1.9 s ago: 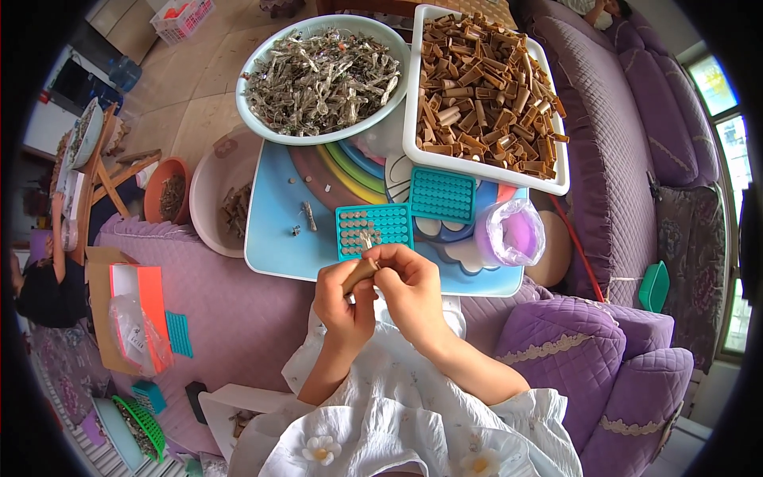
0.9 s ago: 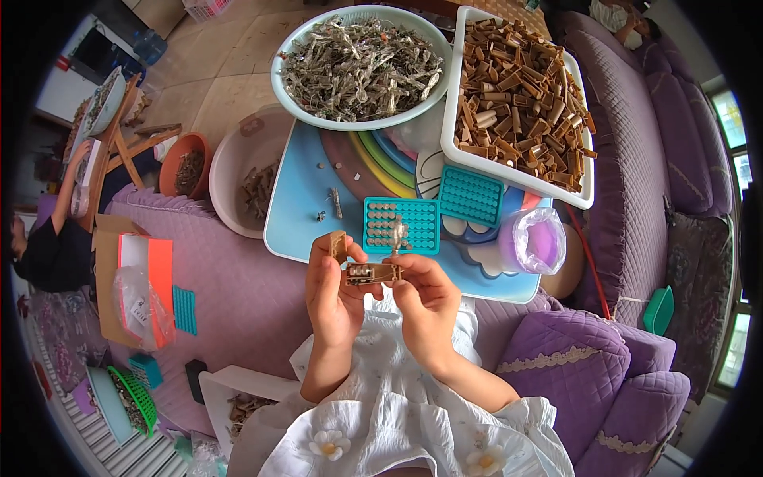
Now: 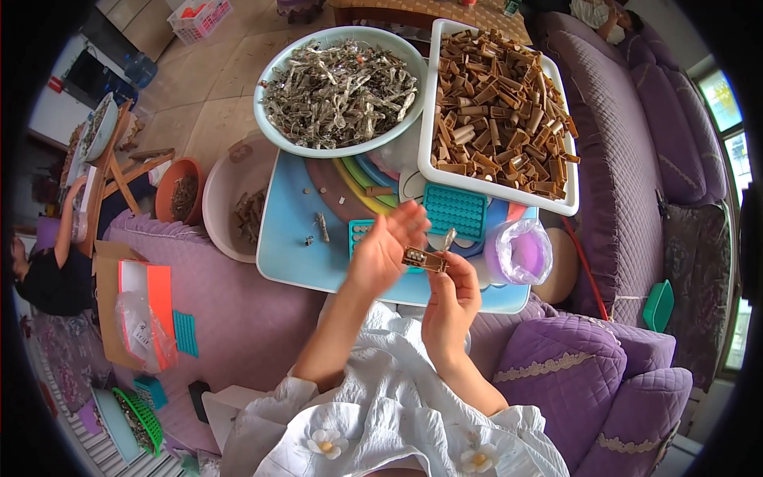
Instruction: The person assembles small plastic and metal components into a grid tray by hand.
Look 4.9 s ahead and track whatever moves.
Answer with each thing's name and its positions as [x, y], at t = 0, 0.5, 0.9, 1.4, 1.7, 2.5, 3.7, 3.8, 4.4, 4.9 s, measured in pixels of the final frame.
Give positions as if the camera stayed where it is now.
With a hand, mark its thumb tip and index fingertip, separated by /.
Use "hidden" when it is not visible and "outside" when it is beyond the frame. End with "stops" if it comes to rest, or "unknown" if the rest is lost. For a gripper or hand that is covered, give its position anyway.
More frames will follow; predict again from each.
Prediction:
brown plastic casing body: [423, 259] [395, 264] [377, 261] [375, 269] [383, 278] [380, 260] [371, 270] [368, 269] [366, 269] [322, 287]
silver wired light component: [448, 240] [438, 255] hidden hidden hidden hidden hidden hidden hidden [350, 298]
stack of button batteries: [414, 256] [390, 257] [374, 253] [373, 260] [385, 269] [383, 251] hidden hidden [403, 242] [403, 242]
left hand: [376, 212]/[411, 204] [378, 264]/[404, 242] [359, 258]/[385, 245] [367, 262]/[386, 252] [383, 272]/[396, 274] [379, 247]/[391, 257] [366, 262]/[381, 266] [361, 261]/[377, 263] [371, 277]/[370, 268] [322, 287]/[318, 275]
right hand: [438, 272]/[443, 255] [400, 287]/[414, 270] [416, 293]/[420, 267] [390, 273]/[386, 253] [394, 284]/[397, 270] [391, 259]/[391, 246] [406, 248]/[409, 236] [407, 248]/[411, 236] [378, 278]/[378, 271] [370, 291]/[372, 288]

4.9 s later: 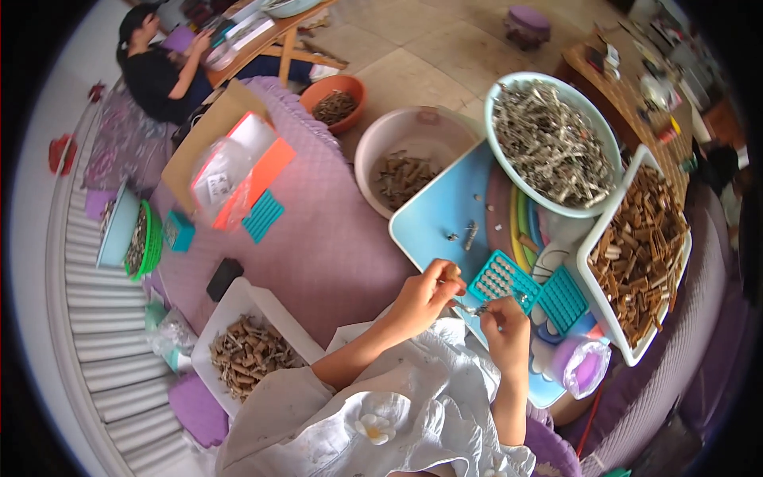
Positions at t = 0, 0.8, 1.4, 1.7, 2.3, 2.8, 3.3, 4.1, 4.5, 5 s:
brown plastic casing body: [454, 284] hidden hidden hidden hidden hidden hidden [495, 333] [491, 319] [514, 328]
silver wired light component: [471, 235] [471, 235] [471, 235] [471, 235] [471, 235] [471, 235] [480, 243] [534, 336] [518, 339] [515, 333]
left hand: [455, 284]/[458, 273] [340, 222]/[337, 213] [338, 193]/[337, 189] [472, 206]/[467, 207] [568, 182]/[573, 172] [459, 221]/[455, 209] [462, 246]/[464, 236] [516, 346]/[527, 329] [493, 307]/[513, 314] [509, 331]/[517, 310]
right hand: [485, 315]/[488, 314] [475, 311]/[473, 309] [522, 360]/[500, 354] outside outside outside outside [527, 349]/[536, 341] [519, 349]/[531, 346] [518, 341]/[526, 342]

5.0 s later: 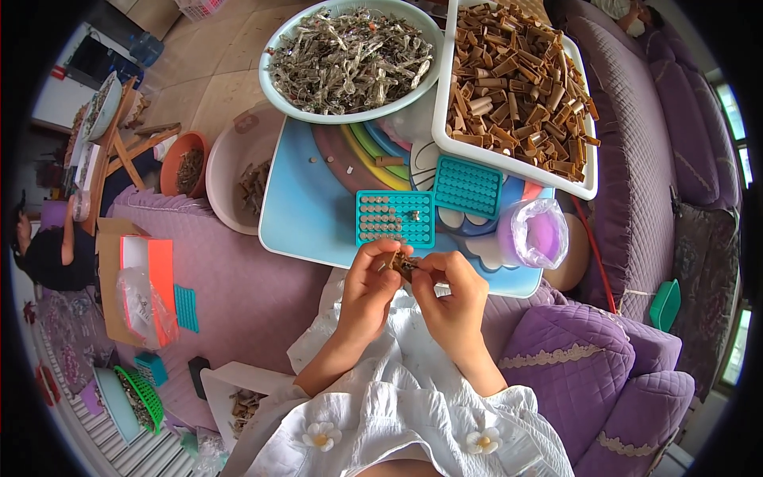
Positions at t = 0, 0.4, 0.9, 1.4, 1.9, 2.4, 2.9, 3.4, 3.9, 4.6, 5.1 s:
brown plastic casing body: [402, 265] [401, 268] [388, 256] [386, 259] [379, 259] [383, 266] [386, 280] [376, 290] [396, 300] [333, 281] [369, 302]
silver wired light component: [411, 267] hidden hidden hidden [404, 288] [415, 297] [434, 312] [440, 323] [426, 345] [445, 352] [427, 346]
left hand: [395, 274]/[393, 245] [395, 281]/[394, 250] [385, 268]/[387, 239] [383, 263]/[380, 238] [371, 261]/[367, 234] [379, 273]/[369, 238] [390, 296]/[374, 253] [378, 306]/[368, 263] [400, 326]/[389, 278] [340, 291]/[344, 266] [409, 303]/[401, 295]
right hand: [419, 274]/[426, 270] [416, 280]/[418, 277] [406, 276]/[401, 267] [413, 270]/[408, 258] [421, 283]/[416, 255] [432, 292]/[436, 269] [443, 301]/[460, 270] [442, 313]/[463, 277] [412, 315]/[409, 301] [421, 319]/[424, 317] [409, 306]/[409, 306]

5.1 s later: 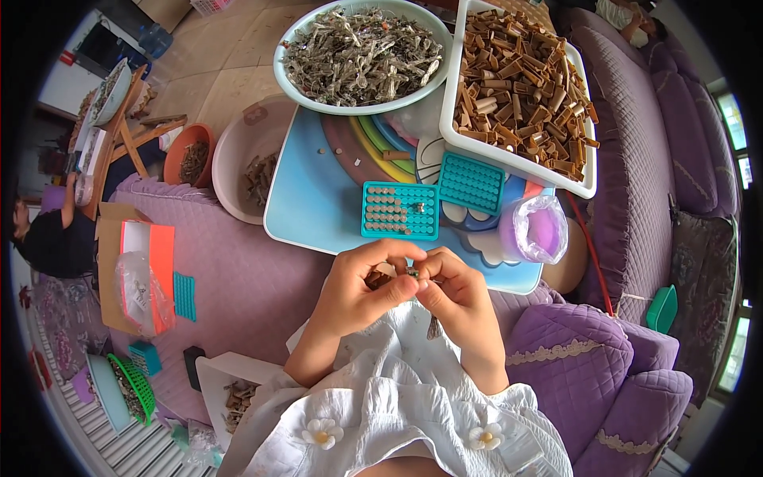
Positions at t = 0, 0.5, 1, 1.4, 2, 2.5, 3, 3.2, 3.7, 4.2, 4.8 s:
brown plastic casing body: [378, 279] [360, 277] [358, 284] [324, 272] [323, 265] [328, 267] [325, 262] [295, 261] hidden hidden hidden
silver wired light component: [433, 327] [411, 331] [424, 337] [389, 329] [392, 307] [401, 316] [396, 302] [358, 283] [110, 313] hidden hidden
left hand: [419, 279]/[409, 275] [400, 290]/[396, 264] [398, 311]/[390, 278] [356, 288]/[355, 263] [361, 281]/[352, 253] [373, 280]/[357, 254] [371, 271]/[357, 250] [332, 259]/[325, 244] [112, 305]/[108, 305] [205, 220]/[211, 215] [309, 183]/[312, 183]
right hand: [416, 285]/[417, 286] [421, 297]/[413, 288] [427, 301]/[414, 297] [447, 286]/[432, 278] [403, 292]/[390, 287] [443, 295]/[413, 316] [435, 294]/[414, 309] [428, 285]/[391, 262] [428, 237]/[413, 223] [471, 219]/[464, 212] [527, 164]/[521, 161]

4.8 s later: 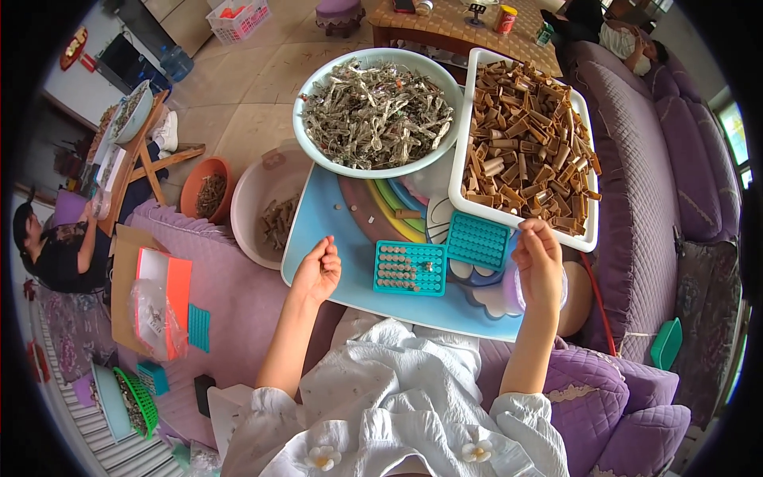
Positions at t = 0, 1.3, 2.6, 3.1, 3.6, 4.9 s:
brown plastic casing body: hidden hidden [366, 269] hidden hidden [412, 303]
silver wired light component: hidden [444, 229] [433, 310] [436, 293] [425, 305] [415, 309]
left hand: [326, 237]/[328, 238] [437, 199]/[433, 191] [380, 250]/[385, 251] [439, 306]/[431, 301] [420, 313]/[419, 296] [407, 311]/[413, 286]
right hand: [528, 229]/[522, 226] [448, 301]/[472, 264] [416, 308]/[424, 310] [438, 294]/[438, 290] [440, 304]/[437, 301] [424, 315]/[427, 311]

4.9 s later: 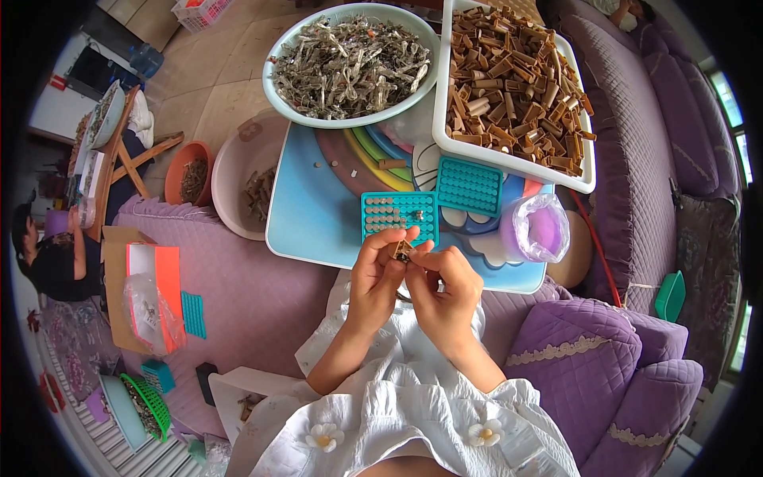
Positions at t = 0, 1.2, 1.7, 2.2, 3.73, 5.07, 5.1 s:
brown plastic casing body: [402, 252] [385, 242] [393, 251] [388, 261] [384, 262] [405, 267] [405, 268]
silver wired light component: [405, 258] [428, 274] [431, 268] hidden hidden hidden hidden
stack of button batteries: [417, 215] [417, 215] [417, 215] [417, 215] [419, 212] [396, 248] [396, 248]
left hand: [396, 261]/[401, 233] [379, 242]/[379, 217] [381, 250]/[382, 223] [384, 264]/[380, 234] [384, 264]/[379, 243] [403, 265]/[408, 242] [403, 265]/[409, 242]
right hand: [416, 264]/[419, 259] [413, 264]/[407, 238] [418, 267]/[415, 230] [419, 286]/[417, 248] [426, 221]/[421, 207] [415, 268]/[413, 256] [416, 268]/[414, 256]

